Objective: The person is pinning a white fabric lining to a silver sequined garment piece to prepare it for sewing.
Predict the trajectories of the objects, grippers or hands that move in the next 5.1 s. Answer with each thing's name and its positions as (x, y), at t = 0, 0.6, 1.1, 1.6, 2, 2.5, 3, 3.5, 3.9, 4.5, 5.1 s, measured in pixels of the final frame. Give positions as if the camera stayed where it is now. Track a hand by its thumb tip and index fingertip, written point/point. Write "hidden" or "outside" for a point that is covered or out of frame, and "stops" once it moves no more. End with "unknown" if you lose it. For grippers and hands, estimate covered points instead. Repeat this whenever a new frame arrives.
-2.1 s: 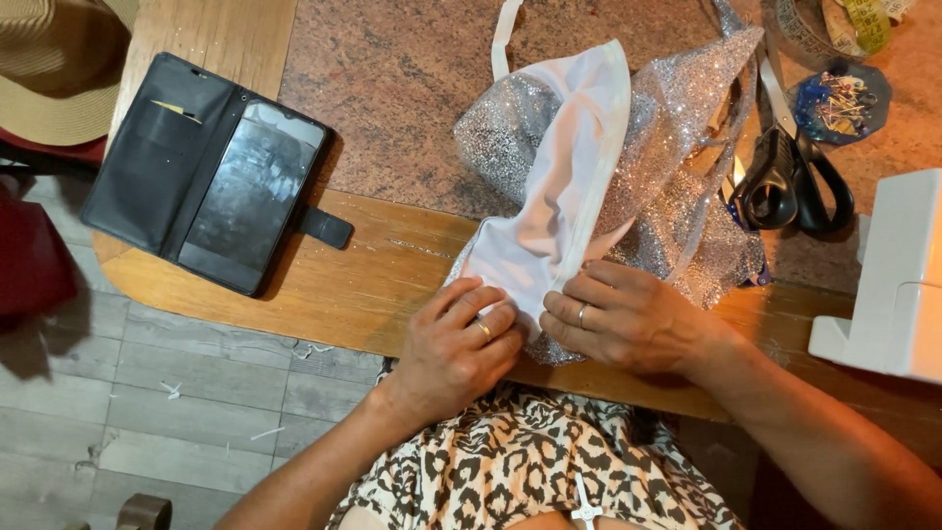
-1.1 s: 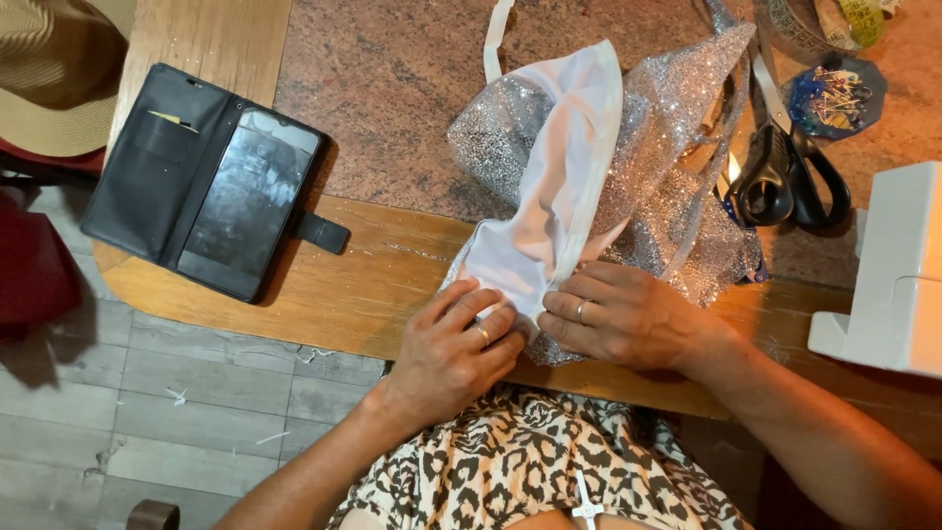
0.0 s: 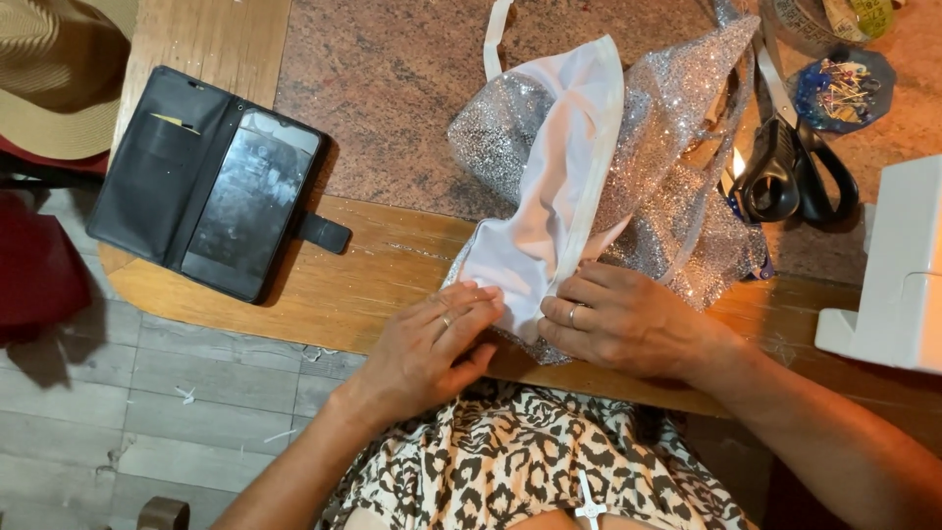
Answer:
left hand: (497, 343)/(504, 314) (520, 353)/(521, 342) (522, 345)/(515, 346) (527, 345)/(517, 347) (529, 346)/(517, 348) (528, 349)/(518, 350) (522, 363)/(533, 342) (543, 353)/(537, 335) (549, 333)/(541, 334) (527, 324)/(529, 323) (524, 320)/(527, 316)
right hand: (546, 337)/(546, 322) (549, 333)/(543, 322) (555, 325)/(546, 321) (558, 326)/(544, 318) (560, 326)/(539, 318) (575, 307)/(553, 293) (557, 330)/(557, 312) (587, 337)/(568, 318) (586, 331)/(562, 324) (584, 327)/(552, 321) (577, 334)/(563, 328)

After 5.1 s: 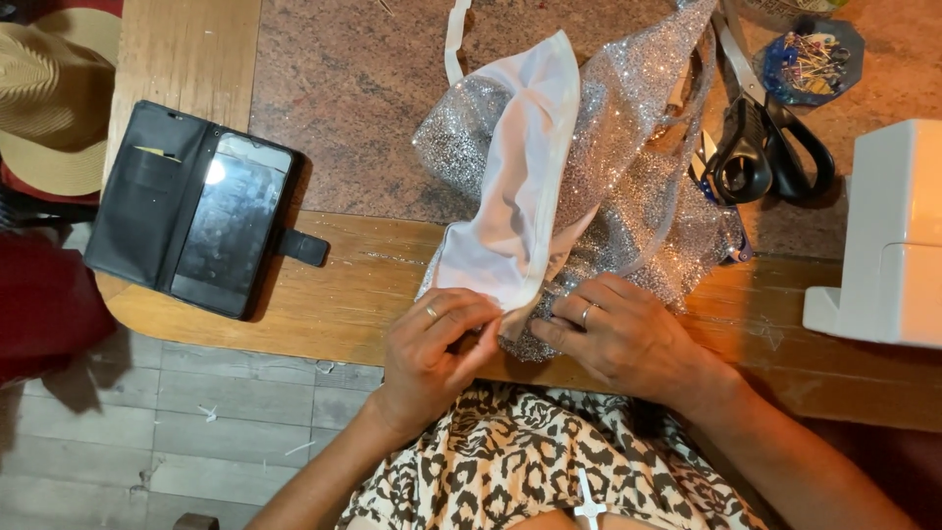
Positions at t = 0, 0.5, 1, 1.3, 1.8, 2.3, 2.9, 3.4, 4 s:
dark-headed sewing pin: hidden hidden hidden hidden hidden hidden (505, 283) (516, 306) (538, 294)
left hand: (496, 319)/(499, 315) (477, 312)/(495, 315) (490, 323)/(493, 323) (487, 317)/(490, 321) (485, 312)/(484, 318) (476, 313)/(477, 307) (464, 312)/(462, 302) (470, 323)/(468, 324) (488, 313)/(481, 317)
right hand: (551, 329)/(539, 324) (553, 329)/(535, 324) (557, 329)/(534, 322) (560, 331)/(533, 321) (558, 326)/(526, 317) (499, 323)/(499, 299) (496, 303)/(498, 296) (512, 323)/(515, 317) (535, 311)/(543, 303)

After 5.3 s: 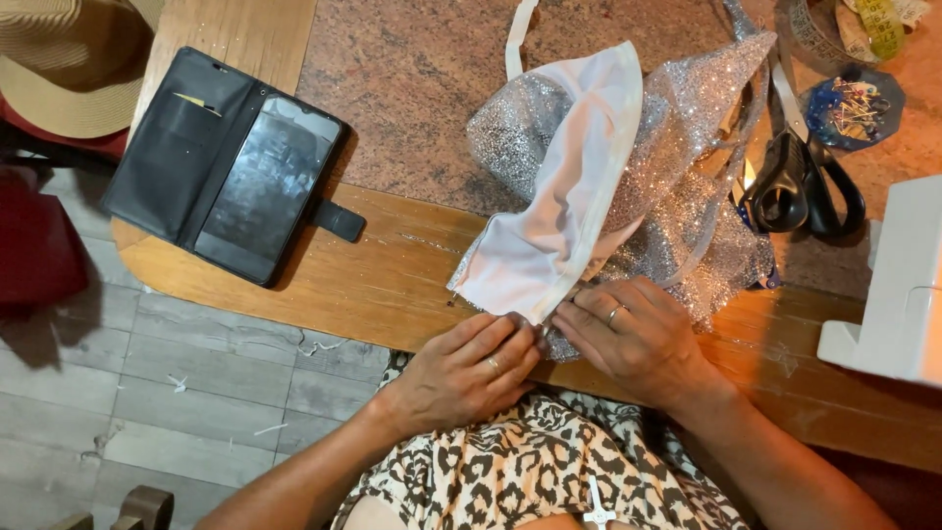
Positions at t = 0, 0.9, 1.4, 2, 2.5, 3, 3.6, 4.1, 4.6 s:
left hand: (533, 392)/(540, 348) (534, 378)/(531, 344) (531, 385)/(529, 348) (535, 379)/(534, 338) (535, 380)/(533, 337) (532, 378)/(523, 339) (536, 368)/(535, 335) (533, 367)/(540, 346) (534, 369)/(542, 351)
right hand: (555, 322)/(559, 304) (563, 325)/(552, 321) (565, 327)/(553, 320) (563, 327)/(551, 322) (555, 326)/(551, 321) (553, 343)/(557, 326) (559, 330)/(567, 327) stops

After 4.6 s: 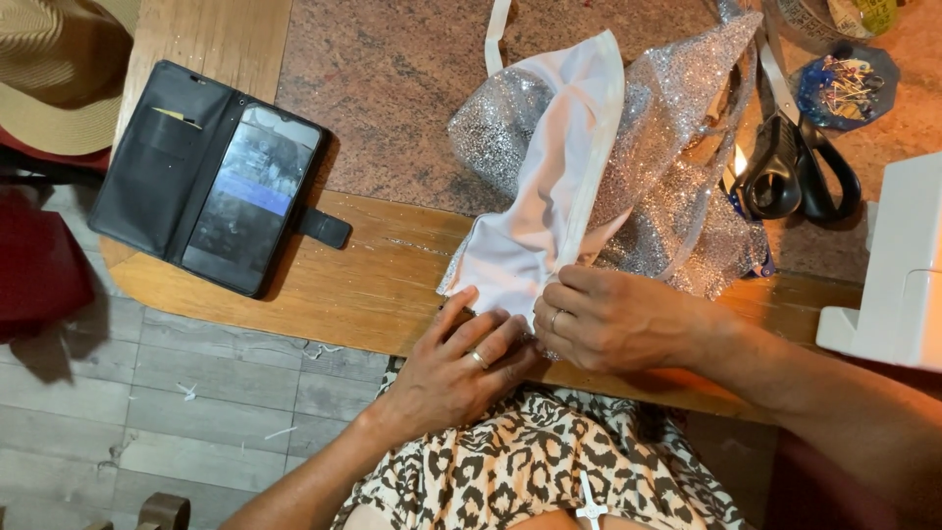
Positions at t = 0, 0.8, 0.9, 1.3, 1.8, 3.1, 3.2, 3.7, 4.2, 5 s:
left hand: (527, 367)/(534, 348) (527, 384)/(531, 329) (524, 387)/(533, 327) (516, 363)/(535, 328) (516, 367)/(539, 337) (516, 360)/(535, 342) (517, 360)/(534, 344) (516, 361)/(533, 343) (514, 369)/(536, 345) (518, 370)/(514, 365)
right hand: (545, 327)/(568, 323) (566, 349)/(563, 333) (570, 350)/(569, 342) (571, 352)/(571, 338) (572, 351)/(574, 336) (565, 312)/(570, 291) (567, 309)/(573, 294) (559, 326)/(545, 315) (555, 325)/(545, 316) (557, 319)/(543, 313)

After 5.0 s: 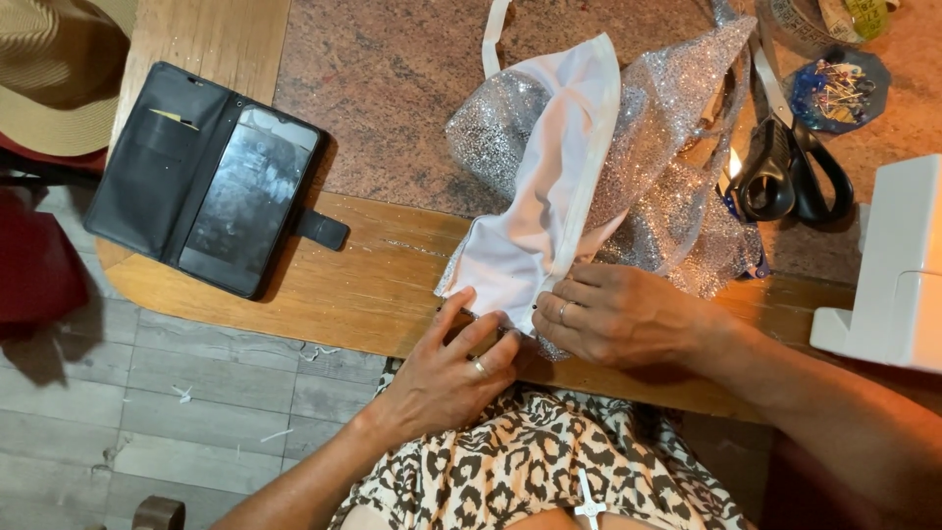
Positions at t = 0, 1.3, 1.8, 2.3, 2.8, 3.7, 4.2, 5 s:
left hand: (515, 370)/(510, 366) (520, 364)/(529, 342) (510, 365)/(523, 356) (509, 367)/(524, 358) stops
right hand: (553, 320)/(539, 314) (558, 329)/(550, 323) (575, 313)/(554, 289) (549, 325)/(539, 308) (551, 321)/(543, 307) (552, 324)/(547, 309) (551, 327)/(548, 312) (563, 343)/(553, 324)

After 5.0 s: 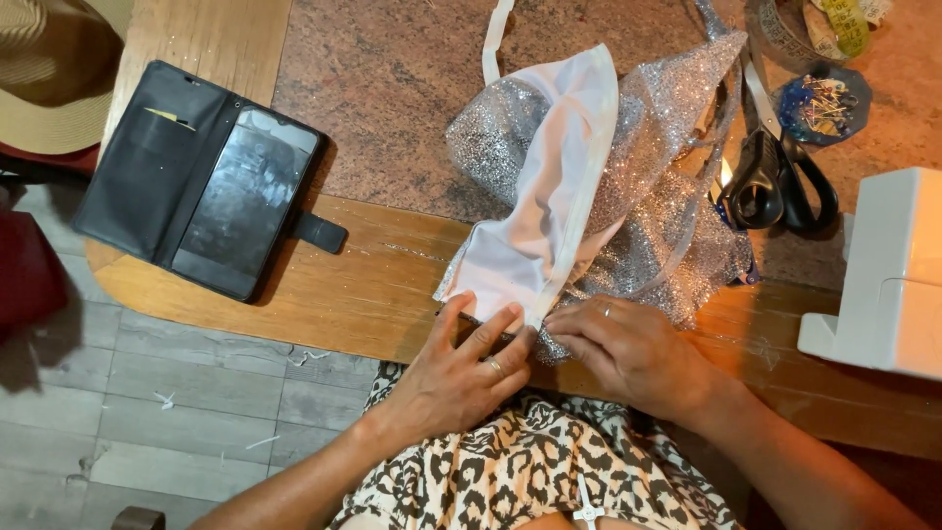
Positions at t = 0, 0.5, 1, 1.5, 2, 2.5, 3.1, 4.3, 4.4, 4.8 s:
right hand: (558, 346)/(549, 327) (556, 341)/(552, 327) (566, 352)/(558, 339) (559, 348)/(564, 336) (557, 336)/(558, 329) (552, 334)/(551, 327) (552, 334)/(552, 324) (544, 337)/(561, 317) stops

